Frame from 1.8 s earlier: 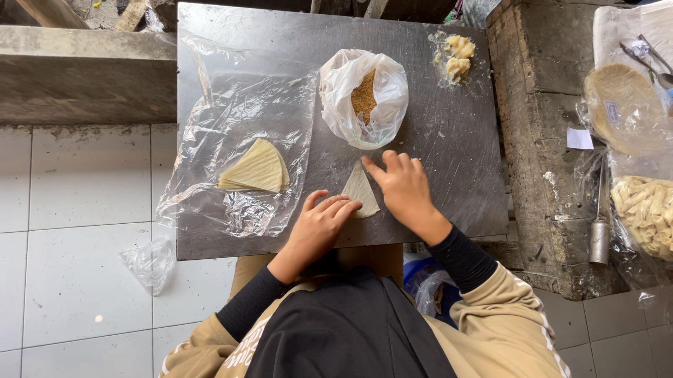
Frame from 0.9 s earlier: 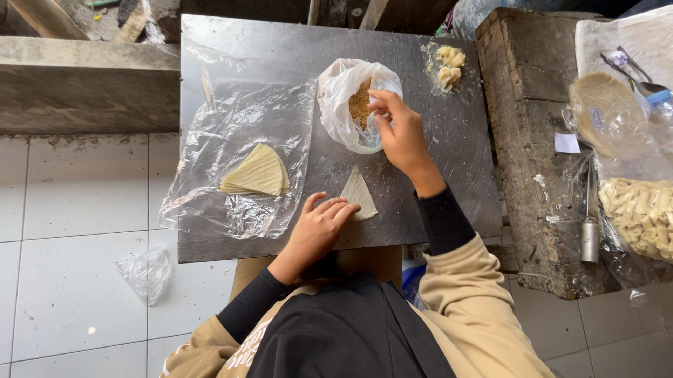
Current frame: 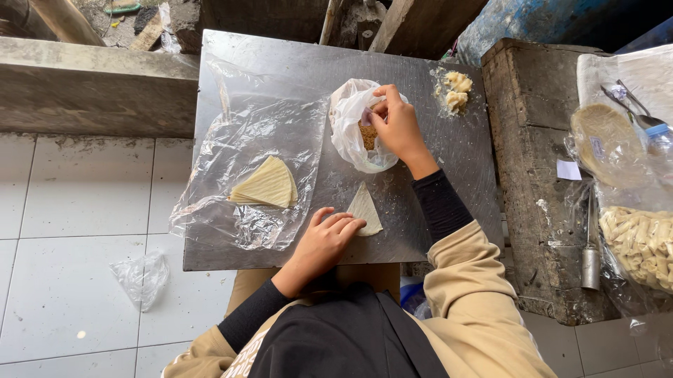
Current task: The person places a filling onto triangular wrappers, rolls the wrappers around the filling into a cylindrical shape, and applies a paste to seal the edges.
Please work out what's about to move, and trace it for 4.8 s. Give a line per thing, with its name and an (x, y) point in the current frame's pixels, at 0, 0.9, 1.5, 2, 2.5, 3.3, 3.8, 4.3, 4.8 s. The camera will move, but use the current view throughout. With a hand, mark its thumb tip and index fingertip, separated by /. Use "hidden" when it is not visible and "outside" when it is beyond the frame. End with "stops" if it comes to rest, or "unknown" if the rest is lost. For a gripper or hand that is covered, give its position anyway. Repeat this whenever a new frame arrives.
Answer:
small white scoop: (367, 119) (367, 123) (368, 116) (382, 161) (353, 221) (364, 139) stops
left hand: (347, 233)/(361, 221) (348, 229)/(343, 202) (345, 225)/(340, 200) (343, 224)/(339, 200) (345, 226)/(338, 201) (355, 225)/(353, 201) (357, 224)/(356, 202) (353, 235)/(365, 214) (352, 216)/(358, 203)
right hand: (373, 113)/(376, 94) (369, 116)/(372, 94) (371, 107)/(377, 87) (388, 148)/(395, 128) (360, 222)/(359, 215) (389, 174)/(390, 158) (383, 229)/(384, 213) (364, 224)/(372, 204) (361, 221)/(368, 195)

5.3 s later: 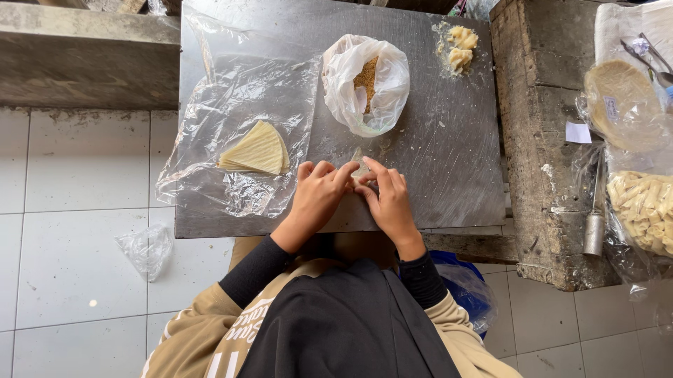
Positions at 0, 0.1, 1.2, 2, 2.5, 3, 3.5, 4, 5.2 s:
triangular pastry wrapper: (357, 171) (358, 171) (356, 167) (362, 171) (349, 156) (599, 169) hidden hidden hidden
triangular pastry wrapper: hidden hidden hidden hidden hidden (271, 143) (270, 142) (252, 152) (376, 187)
left hand: (349, 182)/(354, 164) (348, 180)/(354, 164) (345, 174)/(351, 157) (348, 150)/(339, 115) (262, 157)/(233, 129) (285, 152)/(264, 130) (273, 147)/(257, 129) (245, 158)/(233, 137) (360, 195)/(362, 177)
right hand: (360, 183)/(367, 158) (359, 184)/(366, 160) (360, 172)/(367, 150) (374, 148)/(380, 130) (358, 165)/(357, 134) (599, 184)/(616, 176) outside (475, 88)/(459, 64) (412, 170)/(392, 160)

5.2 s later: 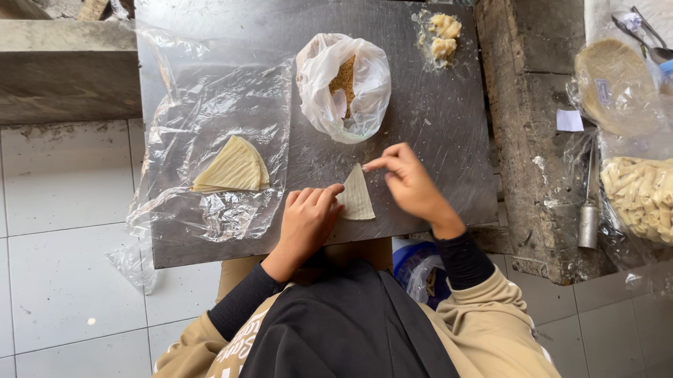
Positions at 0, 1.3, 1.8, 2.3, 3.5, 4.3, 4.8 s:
small white scoop: (340, 102) (340, 102) (339, 84) (344, 81) (345, 212) (333, 103) (340, 105)
left hand: (341, 206)/(340, 188) (338, 209)/(337, 190) (337, 207)/(338, 189) (336, 207)/(336, 189) (338, 213)/(336, 191) (348, 210)/(349, 190) (352, 207)/(354, 190)
right hand: (393, 174)/(371, 166) (347, 94)/(352, 65) (342, 65)/(336, 50) (345, 72)/(354, 48) (352, 210)/(350, 203) (347, 87)/(346, 67) (381, 220)/(382, 204)

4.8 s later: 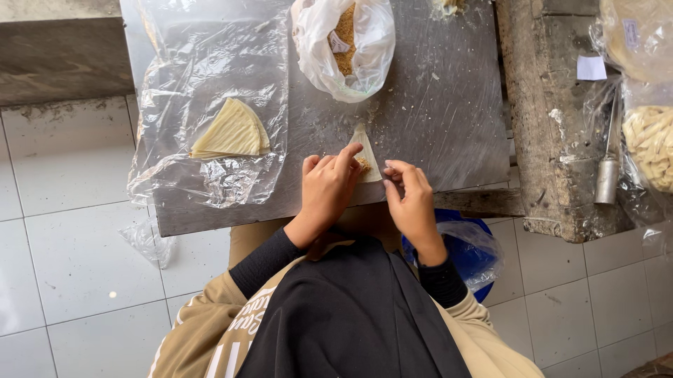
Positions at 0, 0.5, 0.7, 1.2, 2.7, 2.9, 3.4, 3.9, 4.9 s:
triangular pastry wrapper: (364, 160) (362, 151) (362, 155) (361, 153) (358, 145) (361, 145) (358, 150) (357, 150) (368, 145)
left hand: (357, 165)/(358, 147) (358, 166)/(360, 147) (355, 179)/(361, 153) (354, 168)/(360, 153) (350, 149)/(347, 131) (352, 149)/(355, 130) (352, 152)/(346, 135) (351, 155)/(349, 134) (261, 135)/(227, 110)
right hand: (388, 178)/(389, 161) (366, 162)/(374, 145) (366, 163)/(372, 144) (361, 175)/(377, 143) (363, 152)/(370, 130) (364, 148)/(370, 125) (363, 151)/(375, 125) (364, 152)/(377, 127) (369, 144)/(370, 123)

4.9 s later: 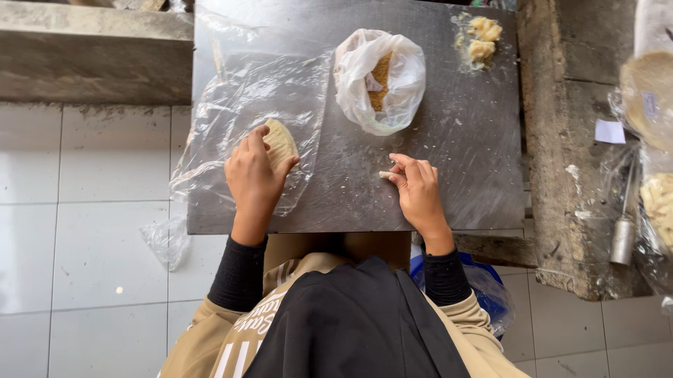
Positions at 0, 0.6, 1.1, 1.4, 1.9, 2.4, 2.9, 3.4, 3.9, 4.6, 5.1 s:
triangular pastry wrapper: (388, 175) outside hidden hidden hidden hidden hidden hidden hidden hidden hidden
triangular pastry wrapper: (276, 146) (282, 143) (265, 148) (262, 145) (265, 144) (383, 186) (380, 190) stops
left hand: (291, 157)/(265, 132) (286, 143)/(267, 124) (278, 143)/(263, 119) (279, 148)/(257, 125) (280, 150)/(264, 124) (375, 213)/(386, 191) (361, 199)/(365, 180) stops
right hand: (389, 174)/(392, 155) outside (562, 140)/(566, 121) (490, 82)/(478, 56) (492, 84)/(481, 74) (413, 179)/(397, 166) (405, 169)/(391, 156) (400, 174)/(384, 163) (382, 73)/(389, 52) (379, 73)/(378, 47) (372, 79)/(365, 58)

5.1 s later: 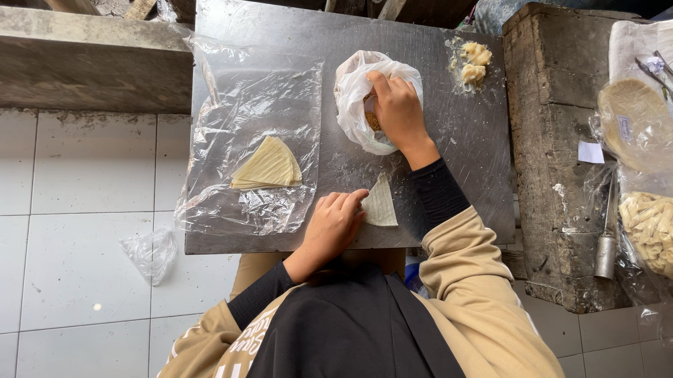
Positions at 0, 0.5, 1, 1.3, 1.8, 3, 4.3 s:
triangular pastry wrapper: (380, 204) (380, 204) (379, 202) (381, 204) (376, 203) (386, 204) (384, 190)
small white scoop: (371, 105) (374, 110) (400, 100) (406, 140) (376, 205) (381, 111) (381, 111)
left hand: (363, 214)/(365, 192) (363, 214)/(365, 191) (367, 217)/(361, 188) (366, 218)/(361, 188) (361, 213)/(362, 189) (383, 214)/(390, 201) (376, 200)/(382, 177)
right hand: (376, 93)/(371, 73) (373, 98)/(373, 71) (404, 88)/(414, 62) (412, 125)/(420, 98) (380, 203)/(381, 192) (406, 225)/(410, 209) (386, 199)/(394, 175)

